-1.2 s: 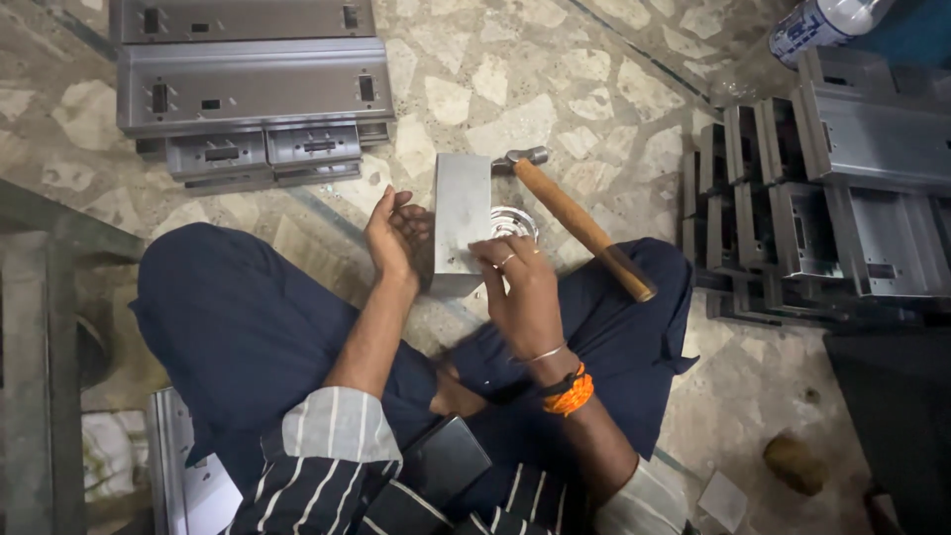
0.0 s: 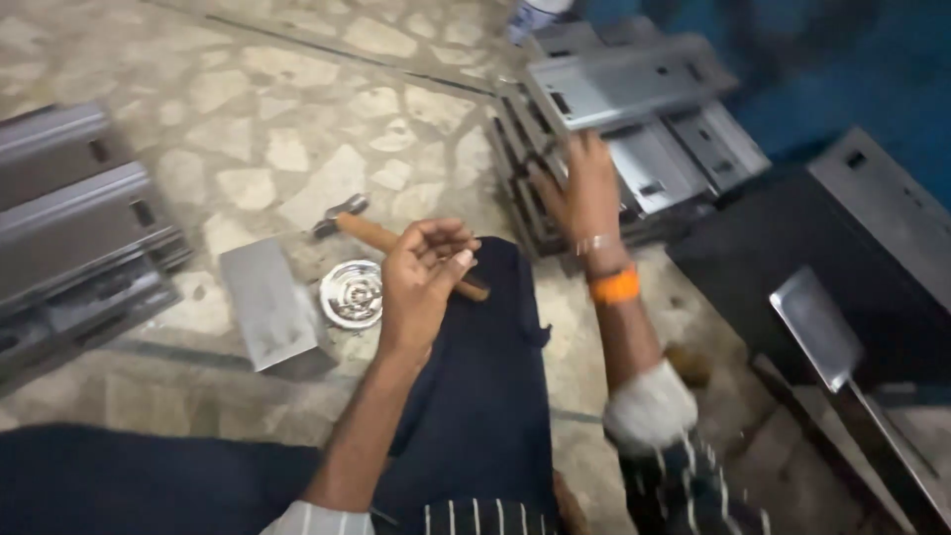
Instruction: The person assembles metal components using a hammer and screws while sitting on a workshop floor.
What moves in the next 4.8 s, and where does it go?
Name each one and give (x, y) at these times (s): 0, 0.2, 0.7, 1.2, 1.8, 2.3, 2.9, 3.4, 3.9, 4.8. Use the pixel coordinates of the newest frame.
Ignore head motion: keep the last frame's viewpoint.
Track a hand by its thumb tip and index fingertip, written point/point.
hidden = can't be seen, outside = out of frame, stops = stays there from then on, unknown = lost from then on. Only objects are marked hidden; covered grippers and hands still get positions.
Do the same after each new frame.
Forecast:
long silver metal panel with cutouts: (624, 82) (634, 103) (545, 175) (535, 170) (339, 194) (247, 212) (245, 216) (249, 232) (259, 241) (256, 237)
left hand: (467, 255)/(457, 225) (505, 251)/(498, 226) (499, 239)/(484, 212) (467, 278)/(465, 245) (231, 232)/(286, 217) (206, 239)/(233, 233) (208, 234)/(222, 227) (223, 258)/(223, 247) (242, 271)/(227, 246) (244, 271)/(224, 244)
right hand: (536, 175)/(561, 135) (555, 173)/(578, 143) (518, 270)/(539, 249) (502, 204)/(446, 179) (384, 223)/(361, 241) (323, 259)/(310, 232) (317, 295)/(319, 242) (318, 332)/(323, 273) (325, 338)/(331, 282) (327, 336)/(332, 282)

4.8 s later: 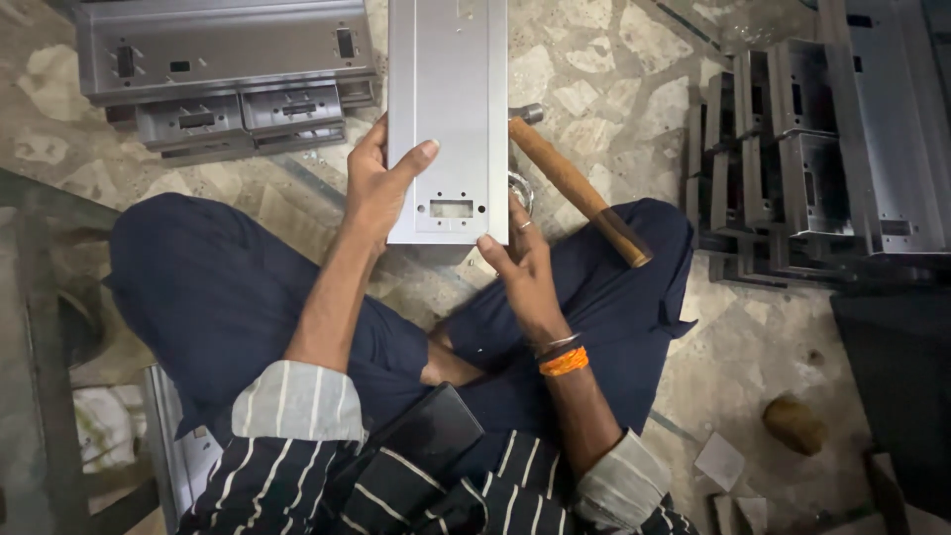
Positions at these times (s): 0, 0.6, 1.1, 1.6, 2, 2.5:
long silver metal panel with cutouts: (447, 116) (445, 108) (444, 97) (444, 119) (438, 121) (442, 109)
wooden-handled hammer: (572, 183) (572, 183) (550, 148) (529, 258) (509, 265) (560, 242)
right hand: (480, 241)/(499, 190) (497, 219)/(494, 188) (545, 170)/(562, 158) (528, 308)/(544, 291) (514, 314)/(534, 298) (538, 294)/(562, 267)

